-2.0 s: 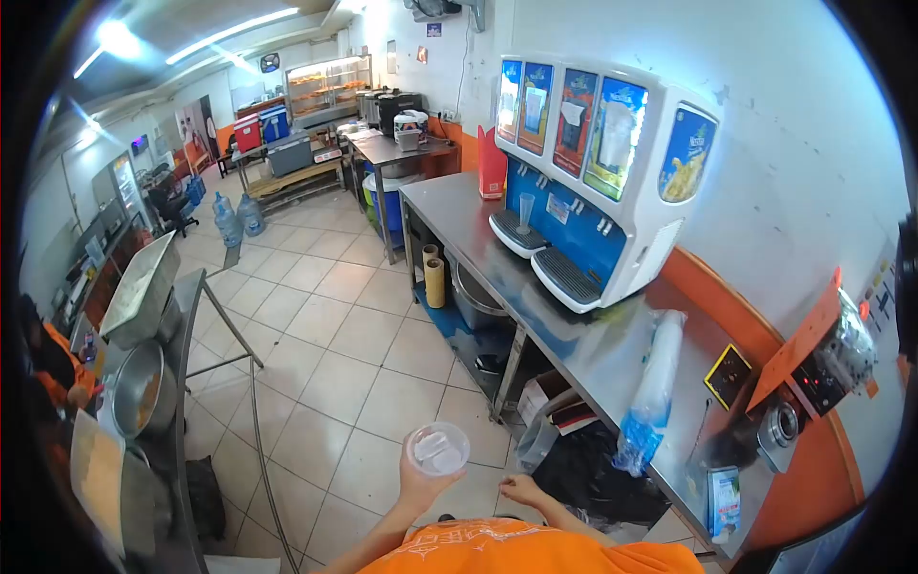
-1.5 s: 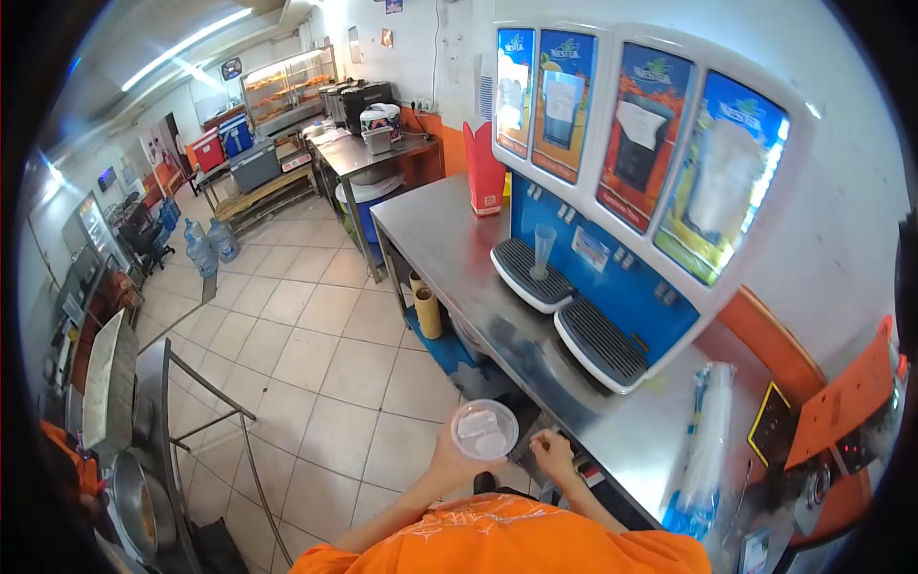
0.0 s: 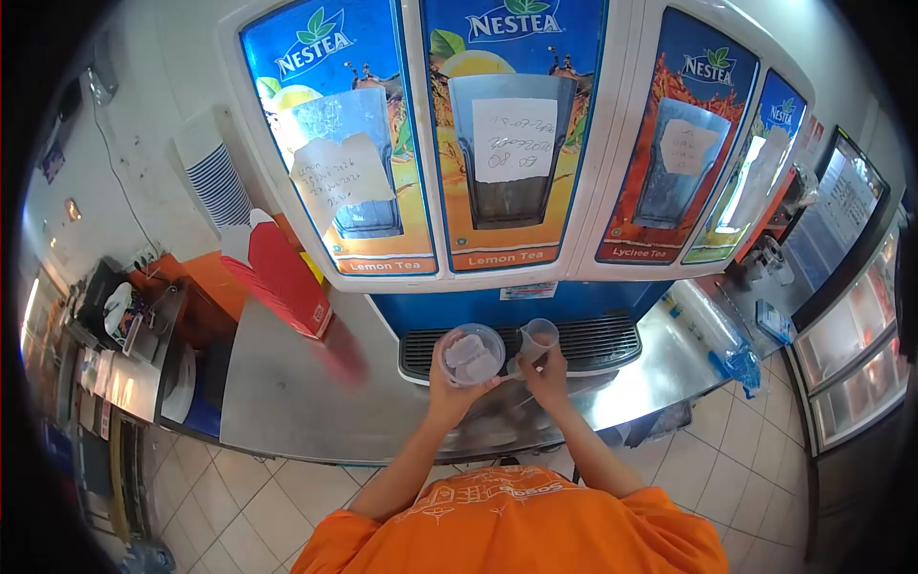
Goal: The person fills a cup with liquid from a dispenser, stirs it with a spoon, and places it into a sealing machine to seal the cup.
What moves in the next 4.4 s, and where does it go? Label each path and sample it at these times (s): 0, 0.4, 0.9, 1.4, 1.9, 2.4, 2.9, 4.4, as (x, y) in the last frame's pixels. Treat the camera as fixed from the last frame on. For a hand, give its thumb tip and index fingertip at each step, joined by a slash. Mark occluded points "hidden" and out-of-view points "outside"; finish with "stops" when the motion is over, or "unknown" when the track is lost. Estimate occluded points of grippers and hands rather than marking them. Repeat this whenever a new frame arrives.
clear plastic cup with ice: (470, 356) (439, 380) (417, 400) (441, 395) (460, 390) (449, 397) (438, 404) (375, 417)
clear plastic measuring cylinder: (536, 343) (483, 329) (477, 323) (477, 325) (477, 325) (476, 322) (513, 341) (478, 334)
Nestea lemon tea dispenser cover panel: (423, 136) (423, 136) (423, 136) (423, 136) (423, 136) (423, 136) (423, 136) (451, 129)
left hand: (499, 381)/(459, 333) (471, 402)/(428, 361) (448, 419)/(404, 381) (471, 417)/(429, 374) (489, 415)/(450, 370) (482, 418)/(436, 374) (471, 429)/(422, 380) (410, 444)/(362, 389)
right hand: (522, 355)/(535, 339) (475, 347)/(485, 327) (467, 344)/(479, 320) (502, 341)/(519, 314) (515, 340)/(524, 341) (464, 342)/(489, 305) (501, 345)/(517, 312) outside

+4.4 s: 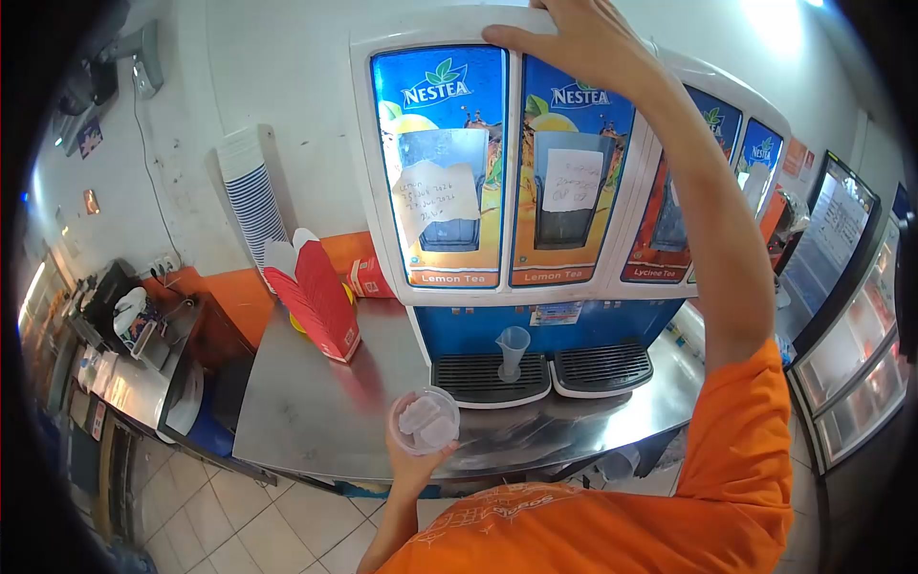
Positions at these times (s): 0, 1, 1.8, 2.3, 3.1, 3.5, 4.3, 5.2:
clear plastic cup with ice: (426, 420) (206, 502) (385, 427) (511, 357) (519, 351) (520, 349) (521, 334) (525, 320)
clear plastic measuring cylinder: (512, 353) (512, 353) (512, 353) (550, 347) (600, 338) (600, 337) (590, 335) (559, 366)
Nestea lemon tea dispenser cover panel: (512, 169) (339, 405) (360, 415) stops
left hand: (460, 444)/(412, 395) (226, 491)/(191, 493) (422, 439)/(366, 405) (539, 376)/(492, 336) (542, 369)/(507, 334) (544, 373)/(495, 339) (541, 352)/(507, 322) (549, 327)/(514, 299)
right hand: (495, 24)/(549, 15) (348, 404)/(374, 350) (484, 435)/(482, 421) (509, 370)/(518, 349) (587, 355)/(599, 342) (586, 354)/(598, 341) (578, 352)/(587, 341) (546, 380)/(558, 370)

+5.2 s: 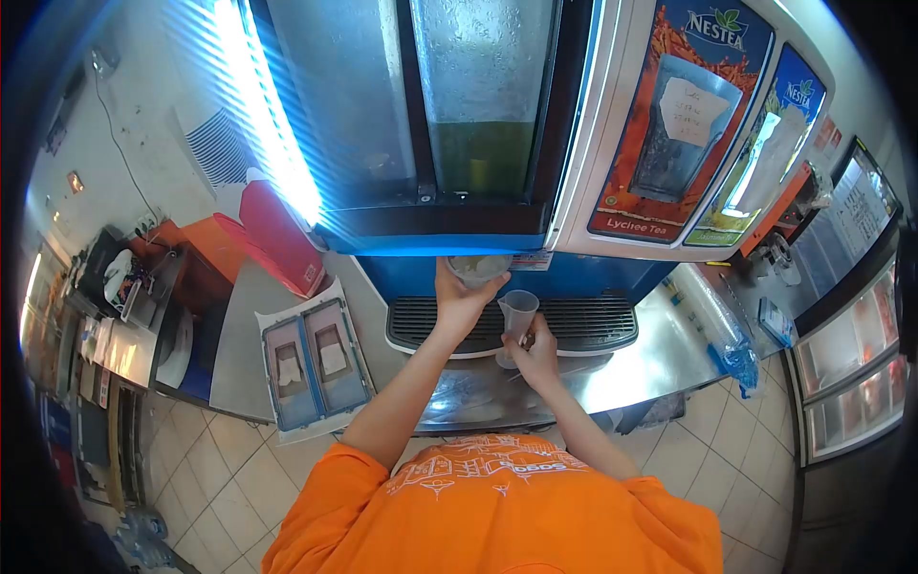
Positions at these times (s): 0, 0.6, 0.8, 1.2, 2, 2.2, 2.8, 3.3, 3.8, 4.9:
clear plastic measuring cylinder: (516, 324) (528, 329) (528, 330) (529, 331) (568, 287) stops
right hand: (505, 336)/(521, 325) (515, 339)/(533, 324) (517, 340)/(533, 325) (517, 341)/(533, 326) (553, 303)/(566, 299) stops

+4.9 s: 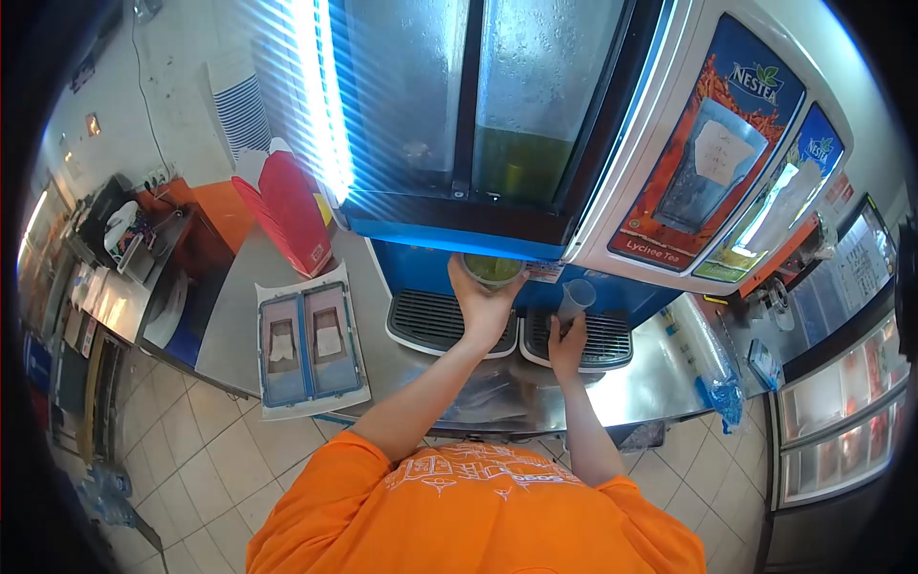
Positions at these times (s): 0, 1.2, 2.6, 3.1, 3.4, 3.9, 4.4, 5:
clear plastic cup with ice: (492, 270) (406, 327) (456, 388) (467, 386) stops
clear plastic measuring cylinder: (574, 303) (482, 289) stops
left hand: (523, 275)/(470, 243) (442, 349)/(386, 305) (475, 412)/(448, 368) (472, 419)/(426, 401) (551, 467)/(536, 454) (416, 451)/(453, 415) (303, 458)/(333, 396) outside
right hand: (554, 319)/(565, 317) (472, 313)/(483, 297) (625, 408)/(646, 398) (751, 355)/(756, 356) (746, 333)/(749, 335) (748, 331)/(747, 332) (762, 331)/(758, 332) (856, 289)/(859, 270)

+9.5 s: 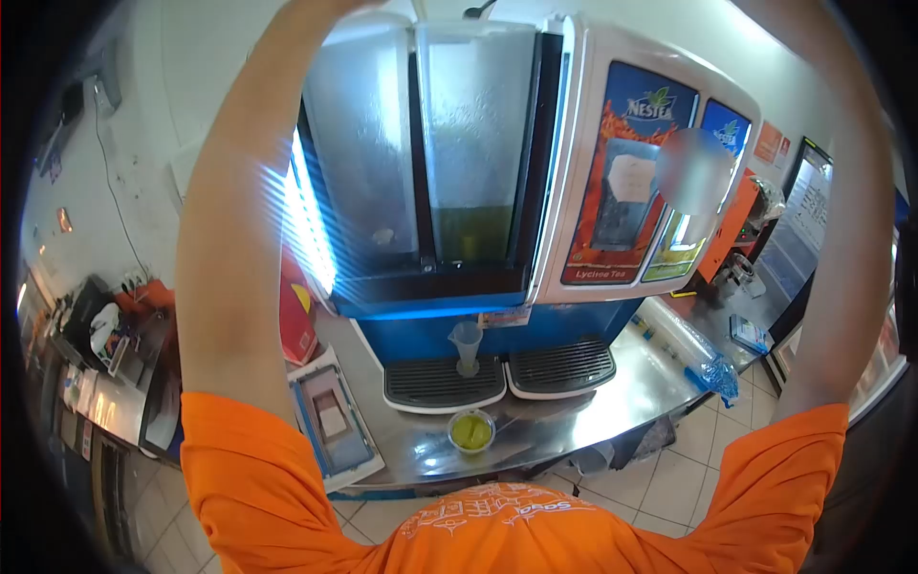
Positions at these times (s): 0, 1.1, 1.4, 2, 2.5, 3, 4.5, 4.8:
Nestea lemon tea dispenser cover panel: (327, 422) (327, 422) (327, 422) (265, 446) (337, 234) (409, 152) (423, 197) (423, 197)
long metal bar spoon: hidden hidden hidden hidden (829, 262) (836, 290) hidden (769, 403)

